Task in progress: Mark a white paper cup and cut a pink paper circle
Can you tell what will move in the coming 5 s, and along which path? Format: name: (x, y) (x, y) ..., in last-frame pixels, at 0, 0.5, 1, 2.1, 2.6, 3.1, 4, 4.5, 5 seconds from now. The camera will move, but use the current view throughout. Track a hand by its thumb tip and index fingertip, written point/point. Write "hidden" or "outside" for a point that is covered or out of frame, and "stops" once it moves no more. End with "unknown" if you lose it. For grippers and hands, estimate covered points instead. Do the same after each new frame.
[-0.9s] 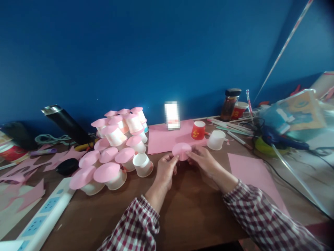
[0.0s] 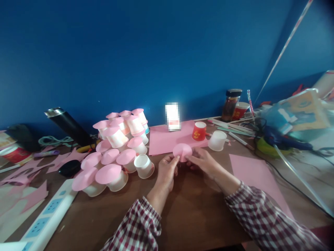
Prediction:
pink paper circle: (182, 152) (182, 151) (183, 153) (185, 153) (187, 155) (184, 152) (186, 157) (183, 178) (183, 178)
left hand: (180, 154)/(179, 157) (181, 154)/(180, 159) (185, 157)/(181, 154) (189, 159)/(181, 151) (190, 162)/(180, 150) (186, 158)/(176, 149) (190, 161)/(179, 150) (151, 148)/(162, 144) unknown
right hand: (184, 156)/(187, 155) (183, 158)/(187, 155) (184, 155)/(185, 153) (185, 156)/(186, 150) (188, 153)/(187, 149) (186, 156)/(186, 148) (186, 156)/(185, 149) (183, 163)/(182, 155) (182, 163)/(178, 156)

